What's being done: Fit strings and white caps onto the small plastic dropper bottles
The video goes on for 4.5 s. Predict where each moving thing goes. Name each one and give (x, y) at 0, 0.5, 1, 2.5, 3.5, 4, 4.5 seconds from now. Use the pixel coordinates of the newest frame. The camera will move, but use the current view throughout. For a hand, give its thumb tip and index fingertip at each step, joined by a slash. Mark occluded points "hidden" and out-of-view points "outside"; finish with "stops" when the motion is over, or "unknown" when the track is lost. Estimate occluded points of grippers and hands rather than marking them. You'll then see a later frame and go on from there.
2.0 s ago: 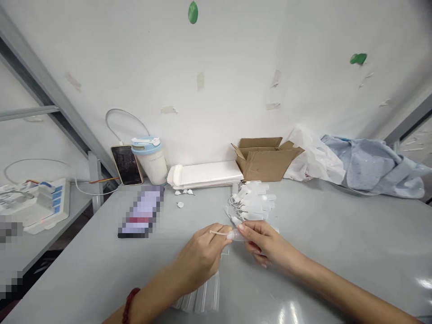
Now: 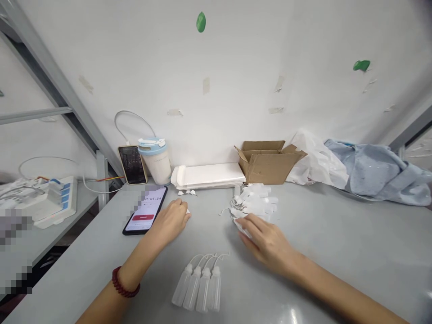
small translucent dropper bottle with string: (215, 290) (215, 289) (229, 260) (241, 246) (240, 242) (237, 234) (239, 233)
small white bottle cap: (188, 212) (194, 215) (206, 218) (228, 239) (229, 237) (225, 232) (227, 232)
left hand: (187, 211)/(186, 215) (194, 215)/(192, 219) (208, 220)/(209, 223) (231, 240)/(228, 254) (234, 242)/(234, 248) (232, 237)/(223, 252) (232, 230)/(224, 252)
right hand: (242, 235)/(235, 227) (227, 318)/(217, 298) (231, 280)/(230, 271) (238, 245)/(237, 246) (237, 232)/(241, 238) (238, 232)/(238, 244) (240, 233)/(236, 241)

